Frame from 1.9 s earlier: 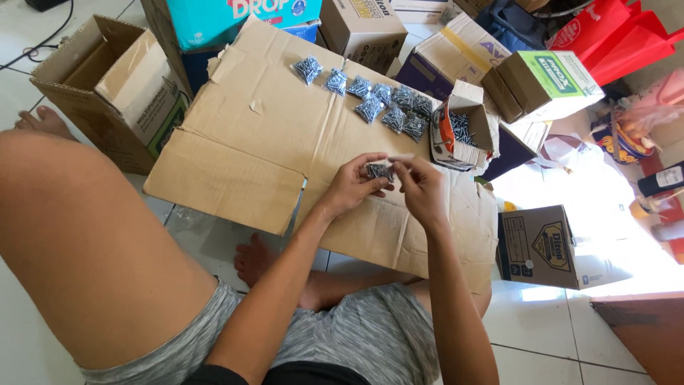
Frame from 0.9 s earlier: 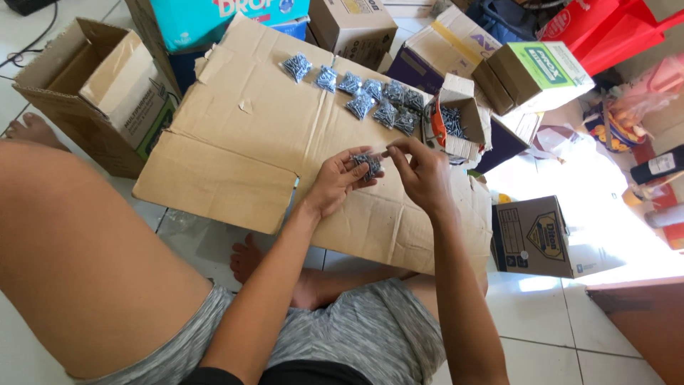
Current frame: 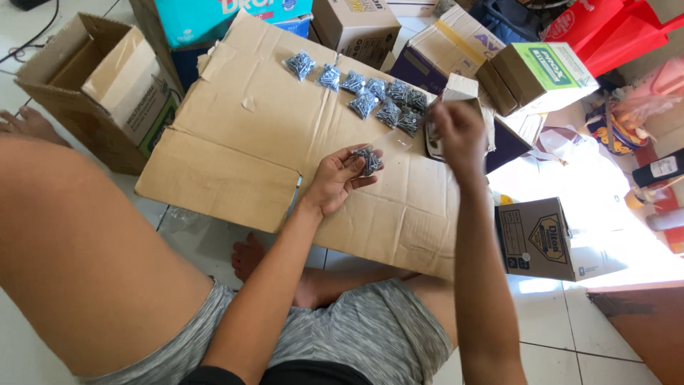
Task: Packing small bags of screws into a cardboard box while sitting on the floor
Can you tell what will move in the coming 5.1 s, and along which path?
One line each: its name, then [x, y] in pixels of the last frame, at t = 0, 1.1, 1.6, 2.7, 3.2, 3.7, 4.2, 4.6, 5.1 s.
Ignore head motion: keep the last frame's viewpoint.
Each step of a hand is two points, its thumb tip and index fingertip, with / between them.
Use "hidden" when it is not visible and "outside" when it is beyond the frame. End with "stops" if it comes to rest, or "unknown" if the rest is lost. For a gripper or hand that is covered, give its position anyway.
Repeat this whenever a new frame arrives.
left hand: [364, 159]/[369, 146] [374, 169]/[373, 145] [375, 175]/[372, 145] [373, 170]/[373, 146] [366, 160]/[372, 147] [368, 163]/[372, 146] [367, 166]/[371, 148] stops
right hand: [434, 108]/[430, 109] [452, 126]/[453, 121] [415, 152]/[413, 146] [388, 170]/[379, 159] [383, 161]/[380, 161] [387, 155]/[388, 152] [447, 131]/[447, 129] [441, 135]/[457, 130] [451, 131]/[456, 132]

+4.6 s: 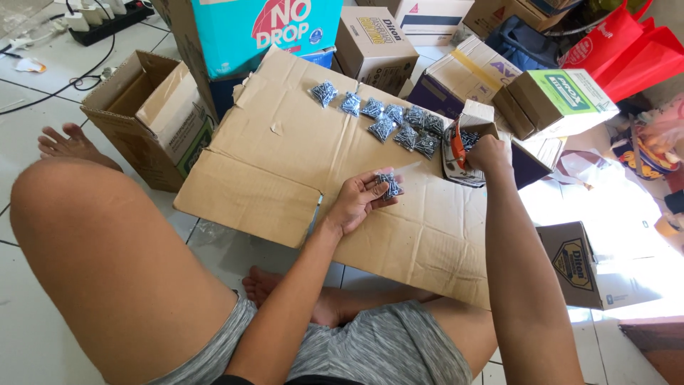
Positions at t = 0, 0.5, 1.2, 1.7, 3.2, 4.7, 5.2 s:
right hand: [460, 157]/[476, 153] [470, 154]/[476, 155] [472, 143]/[474, 145] [469, 143]/[466, 146] [402, 175]/[397, 173] [469, 140]/[472, 144] [468, 139]/[468, 131]

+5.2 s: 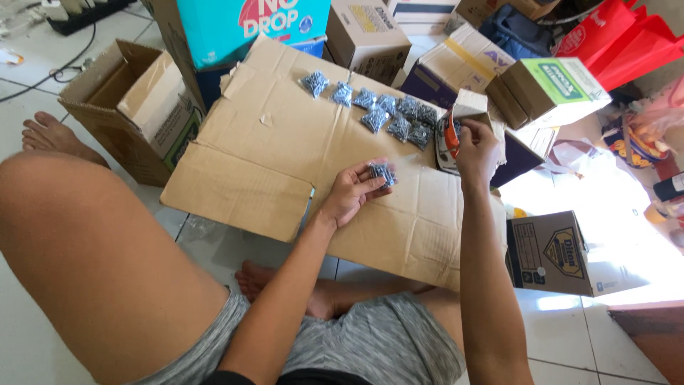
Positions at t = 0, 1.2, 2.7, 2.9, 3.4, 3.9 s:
right hand: [462, 129]/[462, 121] [425, 163]/[418, 159] [459, 124]/[458, 116] [457, 144]/[461, 144] [457, 150]/[477, 141] [465, 129]/[468, 131]

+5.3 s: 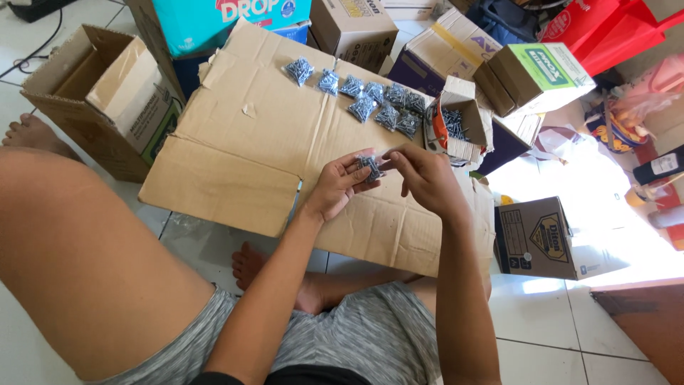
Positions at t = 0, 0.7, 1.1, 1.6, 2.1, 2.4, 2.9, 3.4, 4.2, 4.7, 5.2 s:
small clear plastic bag of screws: [369, 168] [354, 154] [356, 155] [357, 156] [358, 158] [360, 161] stops
left hand: [370, 169]/[373, 150] [346, 154]/[354, 136] [349, 156]/[356, 138] [351, 157]/[357, 138] [353, 159]/[358, 138] [357, 162]/[359, 140] [362, 168]/[364, 144] stops
right hand: [395, 156]/[385, 158] [443, 137]/[469, 128] [445, 135]/[465, 132] [460, 130]/[457, 125] [446, 107]/[444, 100] [411, 133]/[409, 123] [391, 157]/[389, 149] [386, 151]/[382, 142] [381, 159]/[377, 150] [373, 164]/[368, 155] [372, 149]/[369, 157]

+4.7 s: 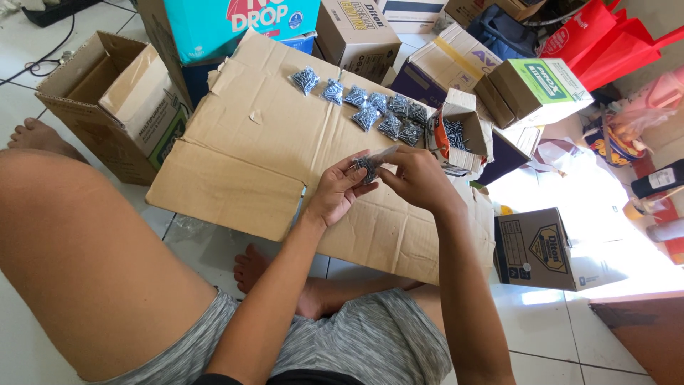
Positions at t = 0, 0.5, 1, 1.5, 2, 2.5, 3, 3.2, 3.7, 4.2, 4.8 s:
small clear plastic bag of screws: [367, 169] [367, 169] [326, 139] [298, 125] [303, 125] [337, 141] [346, 146] [355, 153] [368, 160] [374, 177] [379, 183]
left hand: [365, 171]/[367, 151] [364, 170]/[369, 152] [320, 142]/[322, 126] [294, 130]/[293, 109] [299, 131]/[296, 109] [334, 147]/[330, 121] [343, 152]/[342, 124] [353, 160]/[352, 132] [367, 166]/[366, 141] [369, 181]/[375, 159] [377, 189]/[383, 166]
right hand: [377, 170]/[373, 162] [377, 156]/[374, 163] [444, 144]/[443, 140] [446, 143]/[453, 141] [446, 145]/[463, 140] [449, 144]/[465, 139] [449, 145]/[460, 142] [450, 143]/[455, 141] [465, 132]/[469, 130] [454, 191]/[462, 180] [412, 189]/[413, 179]

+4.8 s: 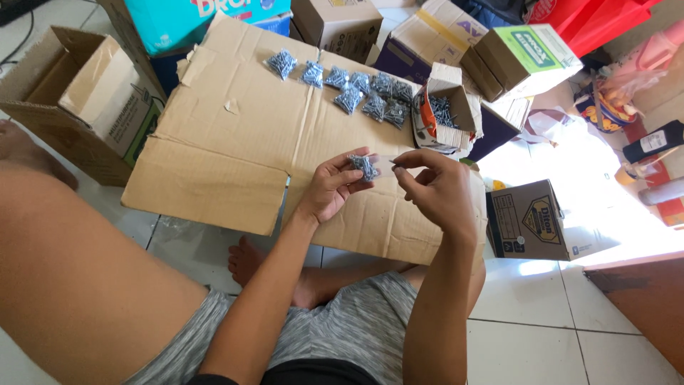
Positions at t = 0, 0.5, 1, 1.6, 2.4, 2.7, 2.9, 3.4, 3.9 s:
small clear plastic bag of screws: [363, 167] [364, 168] [363, 170] [359, 162] [304, 133] [309, 133] [321, 138] [345, 153] [347, 154]
left hand: [362, 173]/[367, 148] [364, 173]/[368, 151] [363, 173]/[369, 153] [356, 163]/[361, 143] [300, 136]/[298, 116] [306, 136]/[302, 116] [318, 142]/[314, 120] [340, 158]/[344, 134] [345, 160]/[348, 136]
right hand: [396, 171]/[396, 161] [385, 185]/[374, 168] [378, 180]/[370, 170] [397, 136]/[392, 133] [438, 122]/[449, 119] [440, 116]/[446, 116] [443, 97]/[453, 95] [390, 128]/[391, 117] [372, 154]/[361, 140]

